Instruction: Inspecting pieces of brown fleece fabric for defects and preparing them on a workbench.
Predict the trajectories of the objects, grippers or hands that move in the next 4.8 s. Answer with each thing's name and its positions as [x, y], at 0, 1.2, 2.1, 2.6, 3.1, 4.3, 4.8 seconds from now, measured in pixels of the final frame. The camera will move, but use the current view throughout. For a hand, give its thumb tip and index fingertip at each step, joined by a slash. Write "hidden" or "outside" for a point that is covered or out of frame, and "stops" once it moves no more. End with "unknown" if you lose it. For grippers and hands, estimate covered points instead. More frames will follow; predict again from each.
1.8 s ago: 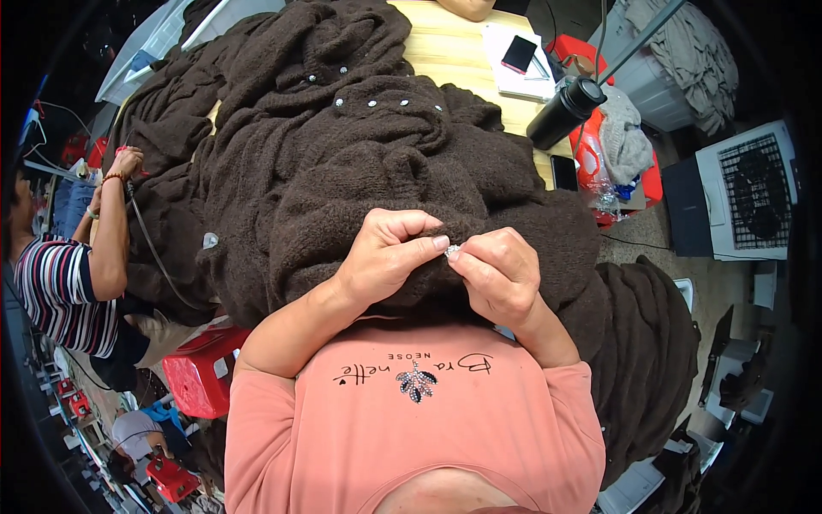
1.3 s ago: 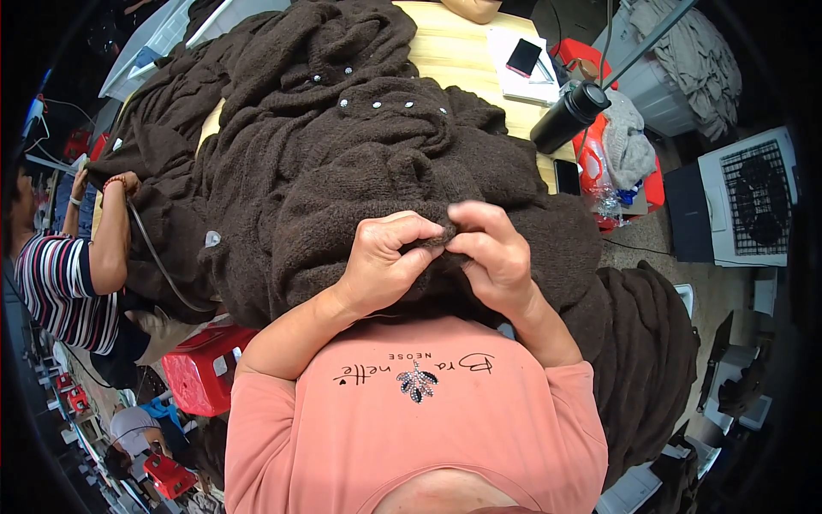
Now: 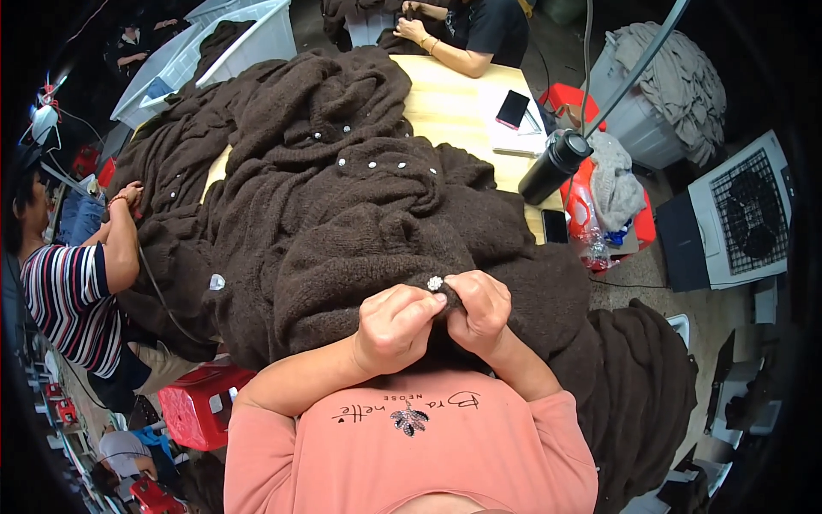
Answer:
brown fleece cardigan with buttons: [392, 276] [452, 332] [623, 403] [625, 395] [613, 398] stops
brown fleece cardigan with buttons: [546, 289] [546, 289] [546, 289] [546, 289] [514, 314] [398, 280] [423, 258]
left hand: [433, 305]/[440, 299] [420, 368]/[438, 329] outside [600, 429]/[627, 419] [461, 346]/[488, 313] [243, 179]/[250, 160] [394, 298]/[383, 262]
right hand: [457, 291]/[451, 281] [445, 362]/[445, 342] [607, 404]/[635, 386] [656, 452]/[664, 425] [594, 395]/[603, 379] [532, 304]/[537, 293] [485, 274]/[505, 242]

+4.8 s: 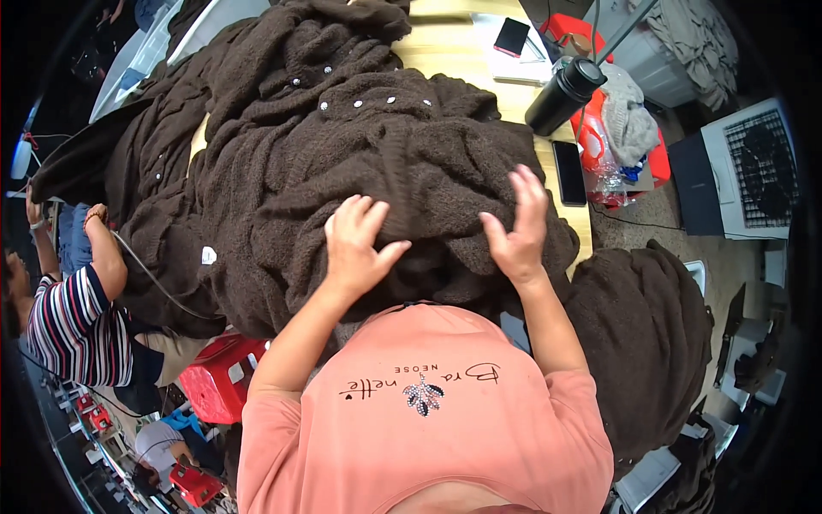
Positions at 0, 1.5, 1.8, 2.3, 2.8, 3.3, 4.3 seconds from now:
brown fleece cardigan with buttons: [424, 199] [515, 216] [394, 177] [393, 225] [402, 218] [403, 221] [362, 207]
right hand: [495, 213]/[515, 177] [643, 400]/[658, 396] [605, 228]/[624, 216] [521, 234]/[522, 216] [530, 201]/[521, 202] [525, 203]/[523, 194] [413, 269]/[411, 257]

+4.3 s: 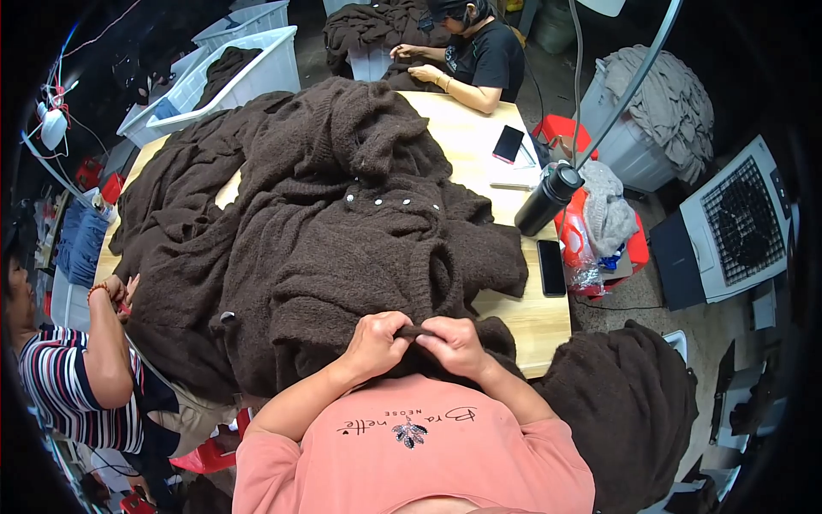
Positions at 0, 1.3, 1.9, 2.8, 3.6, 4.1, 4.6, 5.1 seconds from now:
brown fleece cardigan with buttons: [379, 289] [382, 290] [377, 288] [375, 286] [383, 281] [391, 283] [396, 281] [390, 285]
left hand: [411, 336]/[410, 330] [417, 332]/[420, 333] [412, 335]/[418, 328] [406, 319]/[413, 312] [411, 313]/[412, 311] [405, 301]/[408, 303] [417, 301]/[419, 304] [428, 320]/[433, 322]
right hand: [416, 344]/[415, 335] [428, 344]/[426, 340] [424, 338]/[420, 332] [451, 305]/[450, 300] [431, 321]/[428, 300] [455, 317]/[458, 300] [487, 331]/[481, 317] [442, 332]/[440, 327]

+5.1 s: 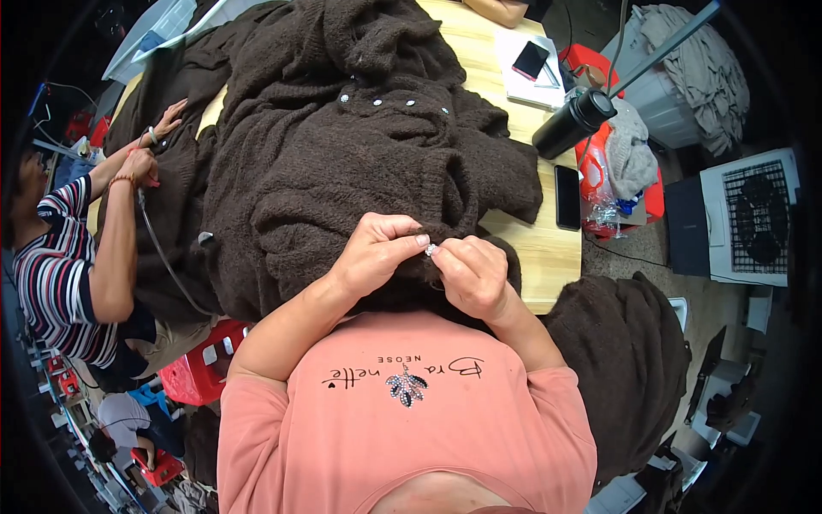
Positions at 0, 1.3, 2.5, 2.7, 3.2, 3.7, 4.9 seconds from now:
left hand: [427, 240]/[433, 244] [415, 241]/[423, 234] [401, 244]/[409, 237] [400, 238]/[402, 232] [419, 243]/[420, 248] [405, 218]/[405, 218] [434, 243]/[437, 245]
right hand: [444, 256]/[441, 251] [440, 247]/[432, 241] [474, 224]/[464, 208] [444, 254]/[435, 228] [431, 243]/[428, 238] [470, 272]/[465, 260] [454, 264]/[445, 255]

